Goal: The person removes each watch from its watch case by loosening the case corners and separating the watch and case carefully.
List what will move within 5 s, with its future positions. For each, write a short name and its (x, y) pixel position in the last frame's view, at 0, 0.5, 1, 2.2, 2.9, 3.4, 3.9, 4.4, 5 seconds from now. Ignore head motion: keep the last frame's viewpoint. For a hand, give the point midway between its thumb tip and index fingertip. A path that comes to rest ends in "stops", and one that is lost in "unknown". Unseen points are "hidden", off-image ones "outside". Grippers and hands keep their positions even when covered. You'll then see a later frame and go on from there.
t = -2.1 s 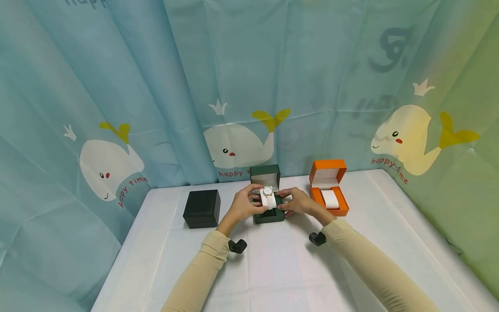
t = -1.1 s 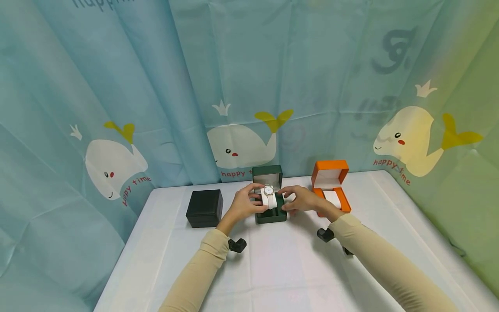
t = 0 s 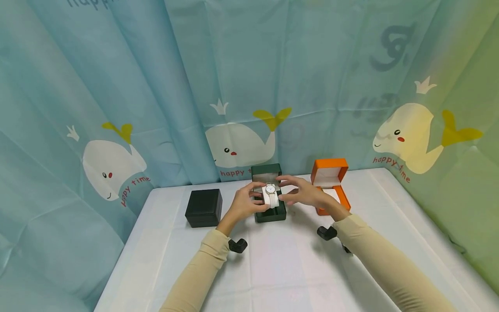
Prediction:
right hand: (277, 189) (271, 189) (268, 191) (271, 193) (271, 195) (273, 197) stops

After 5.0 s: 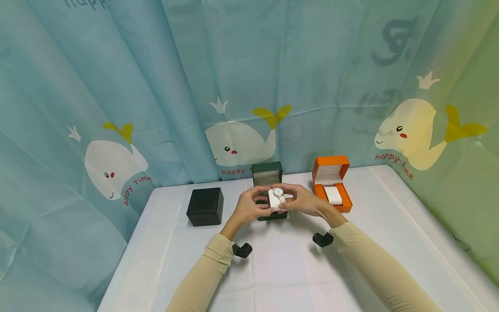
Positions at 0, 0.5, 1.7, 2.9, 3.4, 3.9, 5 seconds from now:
white wristwatch: (278, 194) (278, 195) (283, 196) (283, 194) (282, 200) (281, 209) (278, 225)
white watch cushion: (275, 199) (275, 200) (268, 199) (263, 196) (261, 193) stops
left hand: (272, 200) (271, 201) (263, 199) (259, 195) (257, 193) stops
right hand: (275, 198) (276, 199) (281, 194) (282, 196) (282, 203) (280, 212) (275, 227)

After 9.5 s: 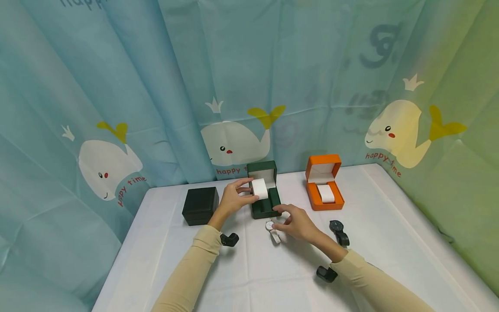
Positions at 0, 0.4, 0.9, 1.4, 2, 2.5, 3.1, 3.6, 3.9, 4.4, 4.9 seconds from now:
white watch cushion: (260, 189) (261, 190) (262, 191) (264, 193) (266, 197) stops
left hand: (255, 188) (257, 189) (258, 192) (260, 194) (262, 198) (262, 199) (262, 199) (263, 200) (263, 200) (264, 200) (261, 196)
right hand: (273, 219) (275, 217) (279, 215) (282, 213) (283, 215) (284, 213) (284, 214) (283, 214) (284, 214) (284, 213) (282, 210)

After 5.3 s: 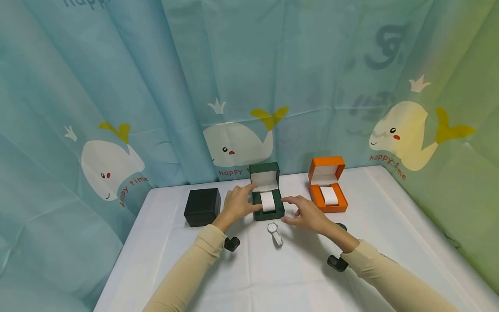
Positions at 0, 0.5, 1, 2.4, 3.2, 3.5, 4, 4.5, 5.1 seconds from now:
left hand: (260, 196) (254, 197) (245, 196) (199, 193) (193, 199) (193, 201) (190, 203) (190, 207) (192, 212)
right hand: (282, 211) (277, 208) (266, 206) (227, 202) (214, 201) (213, 201) (210, 202) stops

